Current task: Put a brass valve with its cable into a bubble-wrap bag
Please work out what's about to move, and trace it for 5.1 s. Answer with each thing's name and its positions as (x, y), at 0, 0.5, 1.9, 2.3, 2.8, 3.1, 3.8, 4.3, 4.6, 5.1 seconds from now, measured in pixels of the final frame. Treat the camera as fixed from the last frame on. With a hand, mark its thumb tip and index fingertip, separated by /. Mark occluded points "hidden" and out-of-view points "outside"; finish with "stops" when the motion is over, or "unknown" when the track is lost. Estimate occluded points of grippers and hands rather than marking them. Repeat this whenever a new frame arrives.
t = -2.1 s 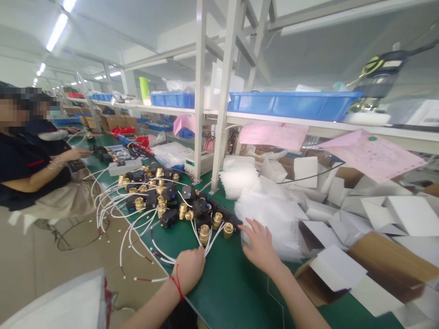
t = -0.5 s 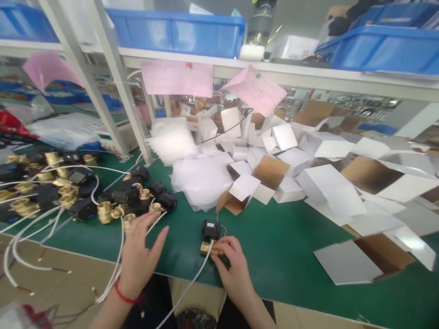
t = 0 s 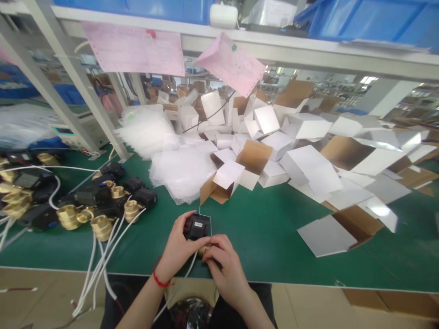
brass valve with black actuator and white cable: (200, 234) (195, 267) (195, 276) (206, 290) (193, 292) (184, 287) (165, 301) (172, 307) (178, 301) (195, 311)
left hand: (205, 236)/(195, 214) (202, 274)/(188, 249) (199, 278)/(196, 253) (193, 311)/(193, 258) (203, 293)/(195, 252) (191, 290)/(187, 263) (129, 322)/(185, 263) (135, 290)/(187, 270) (153, 275)/(192, 270) outside/(195, 262)
right hand: (209, 255)/(203, 265) (195, 290)/(199, 238) (194, 288)/(196, 253) (223, 276)/(194, 273) unknown

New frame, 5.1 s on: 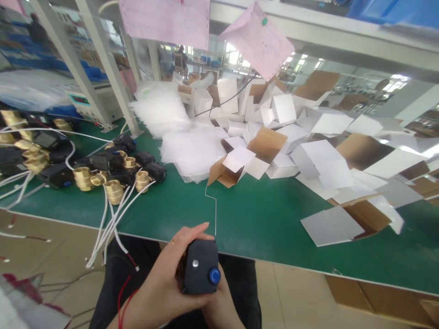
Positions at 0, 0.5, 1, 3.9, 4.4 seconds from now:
brass valve with black actuator and white cable: (201, 268) (207, 284) (205, 288) (181, 251) (188, 274)
left hand: (209, 288)/(204, 226) (218, 294)/(221, 246) (217, 300)/(218, 249) (173, 239)/(184, 237) (185, 245)/(186, 239)
right hand: (195, 276)/(192, 247) (204, 274)/(197, 251) (200, 279)/(195, 256) (206, 286)/(197, 311) (204, 250)/(212, 270)

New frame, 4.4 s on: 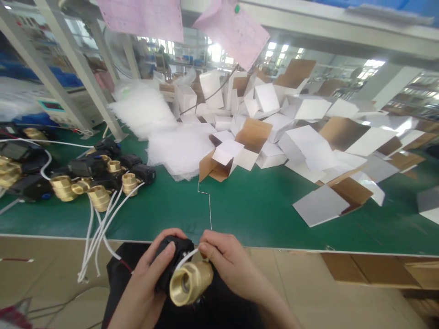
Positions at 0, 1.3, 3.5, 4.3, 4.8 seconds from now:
brass valve with black actuator and white cable: (182, 270) (194, 268) (215, 247) (232, 204) (246, 172)
bubble-wrap bag: (180, 150) (180, 150) (180, 150) (180, 150) (148, 164)
left hand: (176, 240)/(179, 236) (191, 252)/(187, 244) (212, 242)/(202, 232) (162, 159)/(166, 158) (177, 186)/(178, 192)
right hand: (197, 244)/(207, 263) (191, 260)/(199, 255) (233, 228)/(228, 233) unknown

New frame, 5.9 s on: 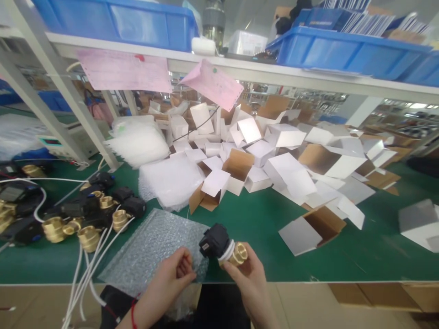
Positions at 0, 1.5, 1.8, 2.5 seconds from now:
brass valve with black actuator and white cable: (223, 246) hidden hidden (199, 240)
bubble-wrap bag: (156, 253) (208, 262) (213, 258) (216, 245)
left hand: (193, 272)/(188, 272) (172, 275)/(183, 262) (184, 274)/(197, 274) (191, 251)/(192, 254)

